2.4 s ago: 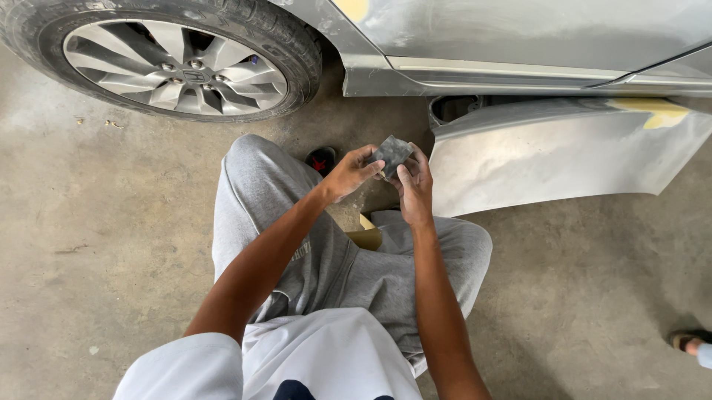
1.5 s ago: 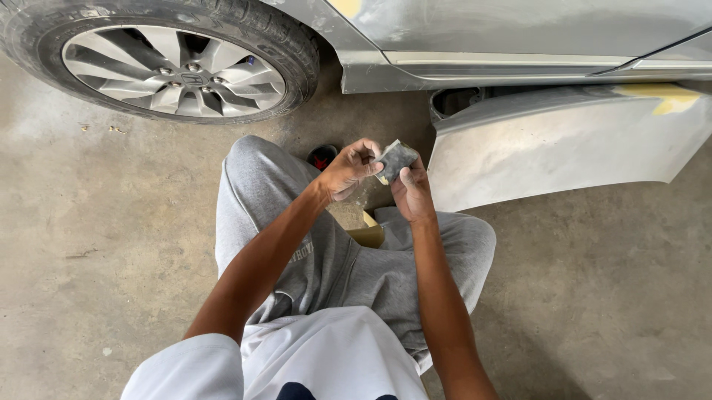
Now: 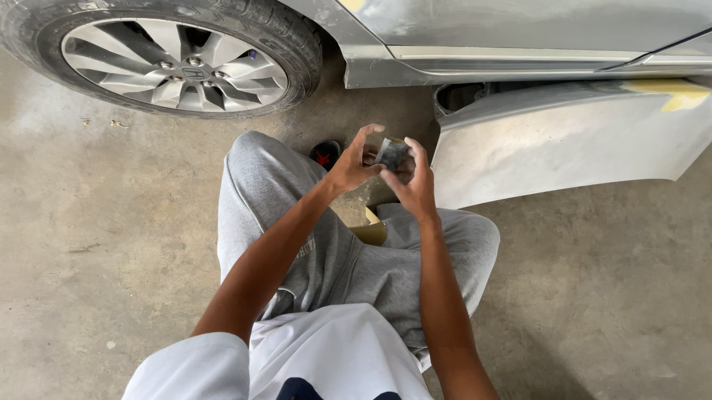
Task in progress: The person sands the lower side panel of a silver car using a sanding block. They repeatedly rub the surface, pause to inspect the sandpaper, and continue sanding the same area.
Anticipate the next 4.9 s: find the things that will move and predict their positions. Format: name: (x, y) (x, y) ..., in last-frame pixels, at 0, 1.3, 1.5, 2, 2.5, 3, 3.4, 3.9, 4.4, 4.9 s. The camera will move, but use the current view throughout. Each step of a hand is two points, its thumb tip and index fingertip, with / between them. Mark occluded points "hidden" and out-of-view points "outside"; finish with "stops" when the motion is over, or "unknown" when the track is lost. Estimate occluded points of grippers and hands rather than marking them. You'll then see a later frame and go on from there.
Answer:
left hand: (384, 169)/(385, 133) (380, 163)/(385, 138) (383, 161)/(388, 134) (388, 160)/(397, 147) (399, 171)/(401, 152) (392, 168)/(392, 143) (384, 159)/(385, 144) (385, 156)/(386, 145) (386, 183)/(394, 148) (388, 173)/(387, 147)
right hand: (385, 170)/(410, 138) (401, 160)/(412, 140) (402, 159)/(404, 148) (411, 160)/(407, 147) (412, 160)/(411, 144) (412, 157)/(417, 138) (401, 165)/(406, 141) (392, 164)/(404, 144) (392, 167)/(401, 162) (397, 166)/(403, 167)

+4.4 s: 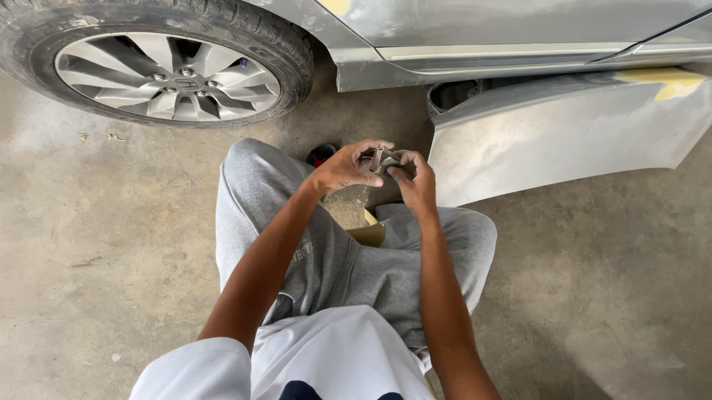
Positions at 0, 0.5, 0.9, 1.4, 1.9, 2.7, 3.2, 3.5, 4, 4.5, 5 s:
sanding block wrapped in gray sandpaper: (383, 161) (377, 158) (376, 156) (377, 155) (374, 154) stops
left hand: (382, 184)/(388, 149) (383, 174)/(381, 148) (385, 171)/(381, 151) (385, 164)/(376, 131) (386, 164)/(373, 126) (383, 157)/(370, 139) (383, 157)/(369, 136) (382, 155)/(368, 139) (378, 158)/(370, 135) (381, 153)/(382, 131) (380, 149)/(378, 136)
right hand: (387, 168)/(395, 163) (391, 167)/(398, 168) (390, 168)/(396, 166) (390, 170)/(385, 165) (391, 165)/(386, 163) (391, 163)/(389, 162) (391, 162)/(389, 162) (391, 162)/(388, 161) (385, 161)/(383, 161) stops

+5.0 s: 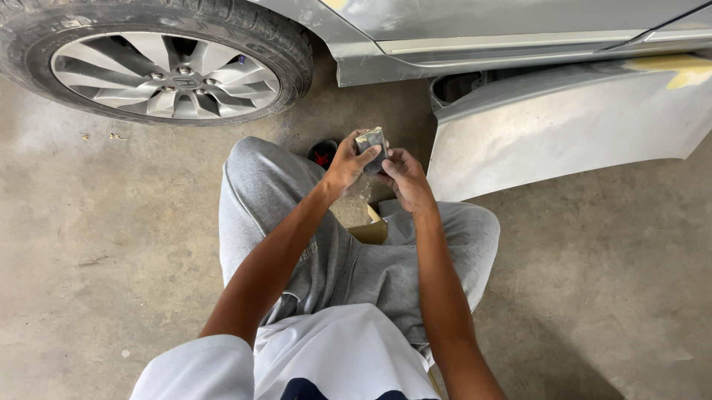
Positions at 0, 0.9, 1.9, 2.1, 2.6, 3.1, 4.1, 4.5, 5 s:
sanding block wrapped in gray sandpaper: (372, 149) (361, 149) (339, 161) (347, 156) (345, 138) (355, 133) (376, 125) (374, 135) (364, 134)
left hand: (381, 145)/(379, 131) (371, 149)/(367, 129) (339, 161)/(348, 150) (342, 153)/(347, 142) (335, 137)/(342, 131) (337, 132)/(339, 110) (393, 148)/(375, 111) (374, 168)/(385, 98) (362, 163)/(379, 101)
right hand: (384, 160)/(383, 153) (378, 163)/(374, 153) (351, 172)/(344, 164) (358, 170)/(351, 161) (349, 155)/(348, 146) unknown

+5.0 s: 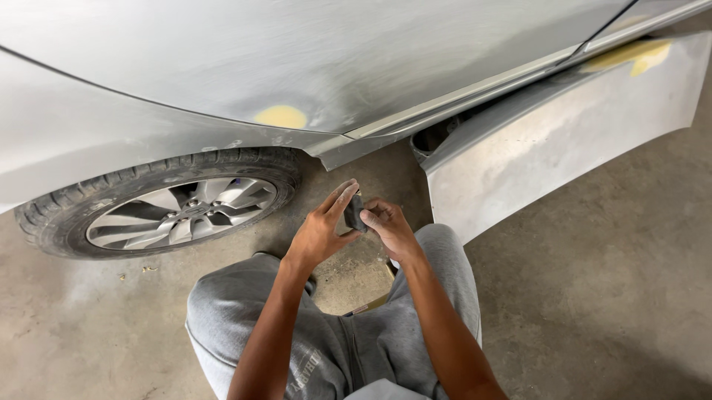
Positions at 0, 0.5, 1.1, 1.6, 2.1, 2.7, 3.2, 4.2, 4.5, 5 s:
sanding block wrapped in gray sandpaper: (354, 210) (356, 208) (354, 211) (415, 99) (346, 101) (457, 63) (411, 72) (293, 110) (439, 54) (416, 62)
left hand: (359, 236)/(356, 183) (363, 236)/(357, 181) (366, 240)/(353, 183) (324, 184)/(302, 136) (291, 156)/(289, 141) (253, 159)/(256, 157) (212, 171)/(213, 169) (252, 167)/(247, 167) (229, 172)/(223, 171) (230, 168)/(225, 168)
right hand: (362, 213)/(360, 214) (365, 214)/(360, 203) (363, 216)/(355, 210) (407, 113)/(419, 105) (363, 100)/(380, 94) (422, 73)/(440, 75) (390, 87)/(410, 81) (314, 119)/(343, 102) (395, 78)/(417, 75) (402, 74)/(432, 66)

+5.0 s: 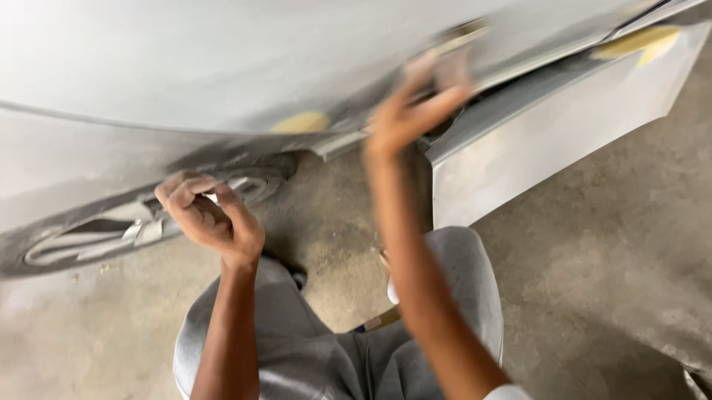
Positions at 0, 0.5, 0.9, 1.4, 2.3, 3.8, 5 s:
sanding block wrapped in gray sandpaper: (454, 49) (358, 79) (440, 53) (379, 88) (392, 99) (394, 93) (356, 96)
left hand: (219, 184)/(213, 184) (234, 173)/(229, 174) (250, 177)/(248, 173) (205, 196)/(203, 194) (270, 173)/(269, 173) (270, 197)/(270, 192) (235, 186)/(234, 183)
right hand: (436, 64)/(471, 55) (370, 85)/(413, 69) (405, 75)/(447, 65) (401, 82)/(435, 69) (394, 105)/(424, 92) (410, 99)/(443, 80) (380, 94)/(416, 74)

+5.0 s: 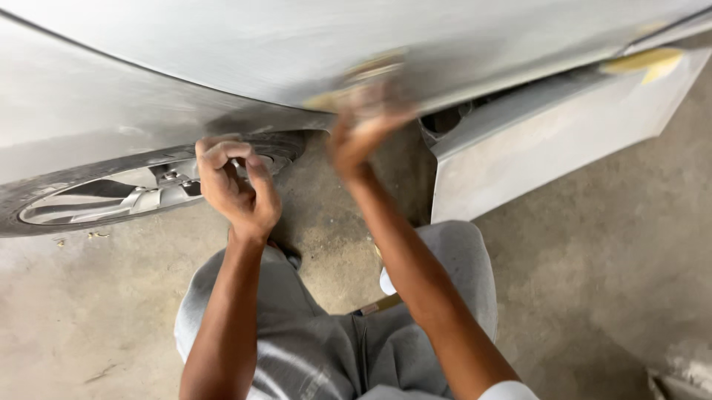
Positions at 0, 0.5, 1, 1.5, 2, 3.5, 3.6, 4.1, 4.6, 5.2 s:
sanding block wrapped in gray sandpaper: (373, 78) (373, 210) (414, 201) (439, 207) (438, 205) (422, 196) (420, 195) (421, 198) (407, 198) (415, 209)
left hand: (245, 156)/(245, 153) (376, 229)/(366, 197) (412, 221)/(407, 199) (440, 230)/(438, 208) (432, 226)/(429, 208) (420, 206)/(409, 197) (420, 205)/(409, 197) (422, 209)/(415, 196) (412, 205)/(407, 203) (417, 212)/(428, 207)
right hand: (397, 79)/(435, 62) (368, 219)/(367, 197) (428, 208)/(427, 183) (448, 202)/(443, 187) (445, 201)/(442, 187) (405, 219)/(439, 174) (404, 219)/(438, 174) (403, 217)/(429, 177) (399, 221)/(428, 178) (435, 200)/(424, 190)

